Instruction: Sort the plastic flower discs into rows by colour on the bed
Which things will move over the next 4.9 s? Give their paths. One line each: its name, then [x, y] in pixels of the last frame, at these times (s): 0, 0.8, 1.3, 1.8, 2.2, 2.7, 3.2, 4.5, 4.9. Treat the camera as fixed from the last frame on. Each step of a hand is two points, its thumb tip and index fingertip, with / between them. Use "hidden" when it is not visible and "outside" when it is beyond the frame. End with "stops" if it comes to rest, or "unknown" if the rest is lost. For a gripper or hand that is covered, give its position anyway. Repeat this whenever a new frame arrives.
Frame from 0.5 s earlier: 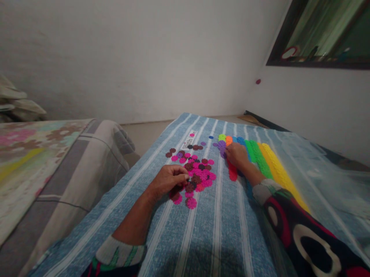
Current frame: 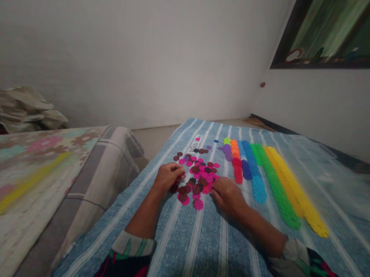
purple flower disc: [187, 158] [187, 158] [186, 157] [184, 157] [211, 173] [215, 177] stops
left hand: [186, 170]/[184, 172] [181, 164]/[182, 166] [187, 159]/[183, 160] [184, 159]/[182, 161] [210, 175]/[205, 176] [212, 170]/[210, 173] [207, 147]/[208, 148] [216, 148]/[217, 144] [215, 149]/[218, 147]
right hand: [212, 189]/[211, 191] [214, 188]/[211, 193] [213, 187]/[210, 192] [213, 186]/[210, 191] [216, 181]/[213, 175] [217, 180]/[212, 180] stops

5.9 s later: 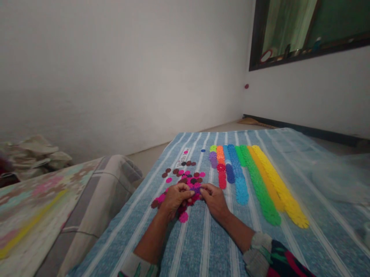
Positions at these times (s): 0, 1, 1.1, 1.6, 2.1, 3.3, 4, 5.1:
purple flower disc: [198, 190] [192, 194] [192, 194] [192, 195] [192, 194] [212, 167] stops
purple flower disc: hidden [192, 194] [192, 194] [192, 195] [192, 194] [213, 166] stops
purple flower disc: [193, 191] [190, 194] [190, 194] [189, 196] [190, 195] [212, 167] stops
left hand: [195, 192]/[189, 194] [195, 197]/[194, 197] [195, 197]/[195, 196] [196, 197]/[196, 197] [196, 197]/[197, 196] [190, 194]/[191, 198] stops
right hand: [201, 190]/[197, 190] [197, 195]/[193, 197] [198, 195]/[193, 196] [199, 197]/[193, 192] [200, 196]/[196, 195] [217, 165]/[217, 165] [215, 167]/[219, 166] [212, 167]/[219, 166]

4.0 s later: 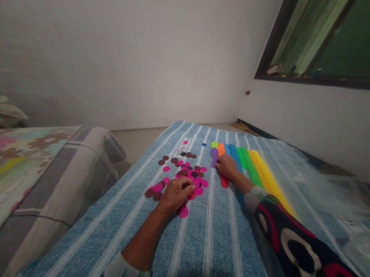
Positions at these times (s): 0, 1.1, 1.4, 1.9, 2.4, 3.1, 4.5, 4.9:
left hand: [195, 187]/[194, 192] [194, 188]/[194, 193] [194, 189]/[193, 194] [194, 188]/[193, 193] [195, 189]/[194, 193] [195, 186]/[195, 192] [210, 167]/[212, 165] [212, 168]/[212, 164]
right hand: [216, 163]/[219, 164] [213, 163]/[219, 163] [225, 156]/[224, 156] [218, 164]/[219, 165] [221, 162]/[220, 162] [217, 211]/[217, 216] [217, 213]/[217, 219] [219, 214]/[217, 220]

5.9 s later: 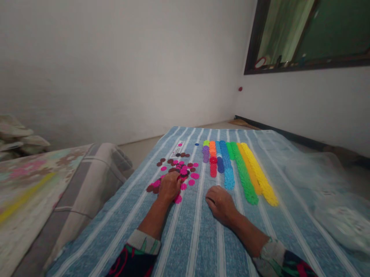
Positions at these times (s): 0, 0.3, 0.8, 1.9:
left hand: [179, 179]/[180, 179] [175, 179]/[177, 180] [171, 178]/[174, 177] [170, 176]/[172, 178]

